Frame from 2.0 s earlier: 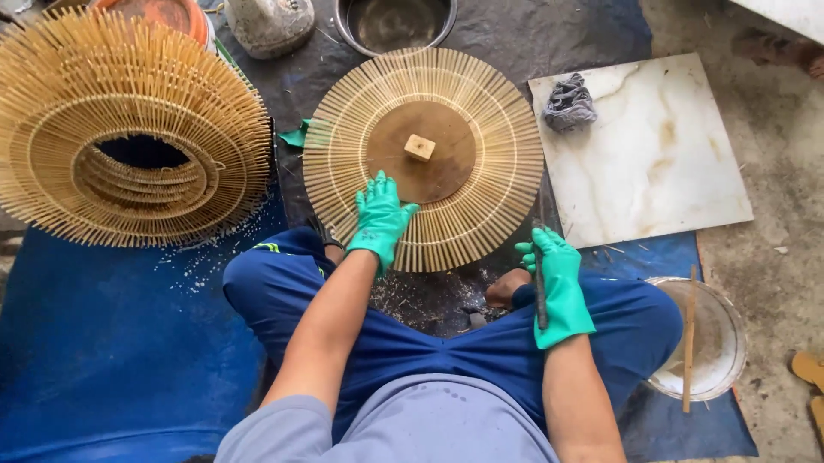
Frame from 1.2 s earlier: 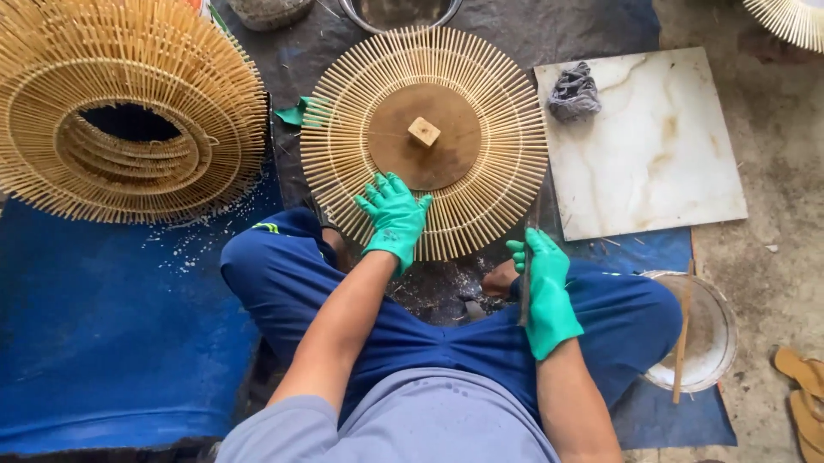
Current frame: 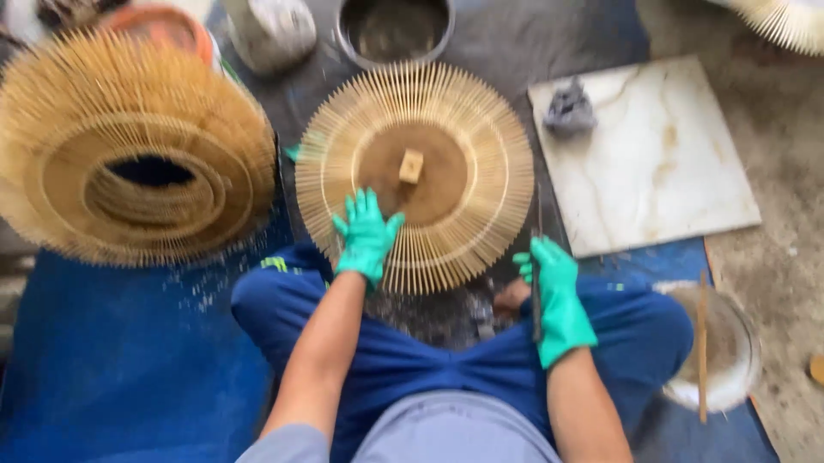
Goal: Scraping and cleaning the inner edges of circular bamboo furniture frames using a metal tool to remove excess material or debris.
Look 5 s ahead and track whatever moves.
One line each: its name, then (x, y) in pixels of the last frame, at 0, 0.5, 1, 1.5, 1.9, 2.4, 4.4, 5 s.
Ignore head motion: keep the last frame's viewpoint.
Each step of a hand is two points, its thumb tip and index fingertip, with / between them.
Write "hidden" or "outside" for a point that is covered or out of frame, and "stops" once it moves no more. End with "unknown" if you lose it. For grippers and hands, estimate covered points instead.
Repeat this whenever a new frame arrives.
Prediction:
small circular bamboo spoke frame: (413, 175) (424, 183) (438, 183) (442, 190) (560, 162) (658, 183) stops
long dark metal scraping tool: (536, 273) (553, 214) (490, 160) (576, 167) (601, 160) (578, 154) (511, 130) (573, 187)
round wooden turntable with square peg: (412, 171) (412, 199) stops
left hand: (402, 217)/(367, 188) (339, 237)/(342, 236) (349, 231)/(352, 226) (348, 242)/(356, 236) (478, 191)/(489, 199) (518, 249)/(519, 244) unknown
right hand: (534, 240)/(531, 237) (535, 218)/(532, 205) (472, 167)/(476, 152) (565, 173)/(562, 159) (588, 179)/(576, 172) (571, 170)/(559, 170) (504, 145)/(499, 144) (560, 176)/(555, 184)

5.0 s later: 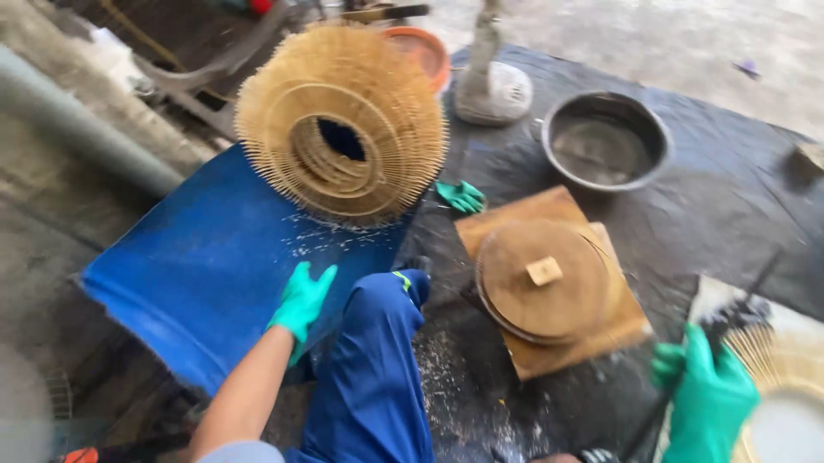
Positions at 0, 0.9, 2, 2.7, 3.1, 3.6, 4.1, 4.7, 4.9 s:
large circular bamboo spoke frame: (332, 152) (314, 130) (319, 159) (410, 139) (567, 239) (579, 267) (576, 249) (573, 244) (562, 255)
long dark metal scraping tool: (706, 350) hidden (688, 300) (695, 351) (711, 383) (698, 364) (693, 356) (694, 337) (690, 336)
left hand: (335, 270)/(306, 261) (365, 136)/(333, 136) (340, 156)/(334, 159) (460, 189)/(447, 177) (599, 319)/(589, 300) (606, 313)/(598, 295) (473, 215)/(462, 215) (473, 210)/(460, 203) (528, 250)/(528, 213)

